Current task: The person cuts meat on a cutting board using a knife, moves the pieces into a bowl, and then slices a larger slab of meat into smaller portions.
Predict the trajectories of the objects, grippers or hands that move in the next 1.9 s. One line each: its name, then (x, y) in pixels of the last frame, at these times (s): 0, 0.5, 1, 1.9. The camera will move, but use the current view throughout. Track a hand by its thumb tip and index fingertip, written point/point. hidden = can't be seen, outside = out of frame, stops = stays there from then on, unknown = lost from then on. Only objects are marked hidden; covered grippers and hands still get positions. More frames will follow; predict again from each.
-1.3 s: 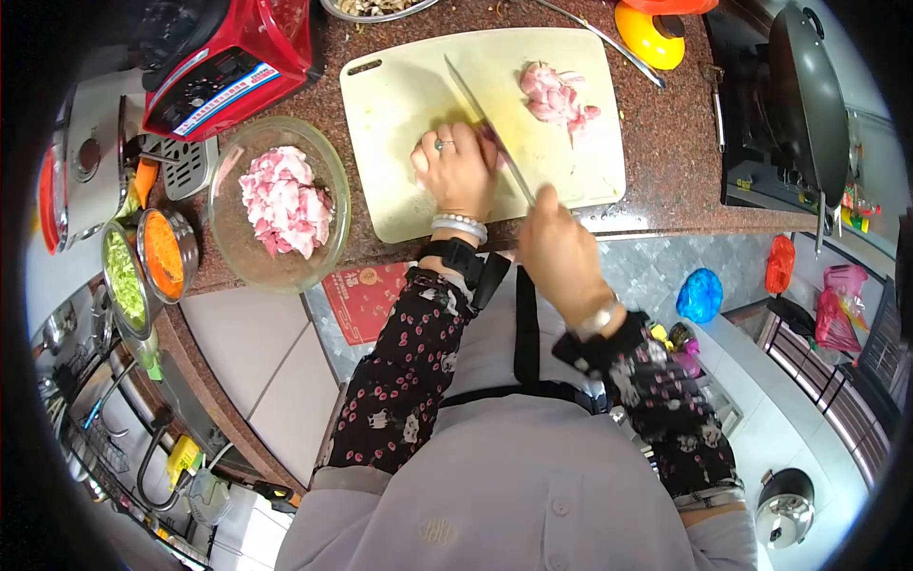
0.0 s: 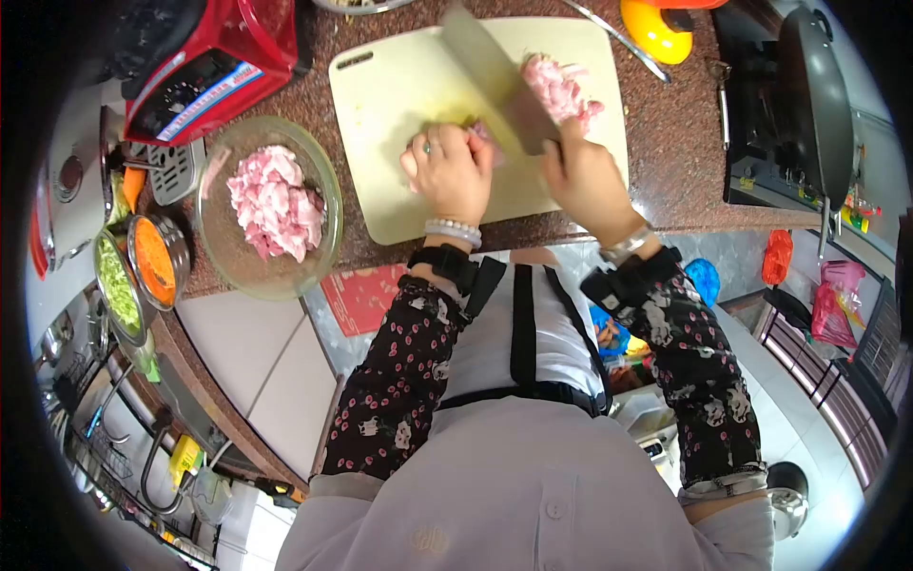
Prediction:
steel cleaver: (505, 86) (500, 129) (513, 147) (559, 104)
chunk of raw pork: (456, 146) (451, 149) (448, 152) (479, 140)
left hand: (473, 137)/(463, 139) (478, 137)/(468, 139) (475, 138)/(467, 140) (482, 161)/(471, 128)
right hand: (549, 144)/(565, 136) (537, 210)/(551, 205) (550, 232)/(565, 223) (594, 172)/(605, 174)

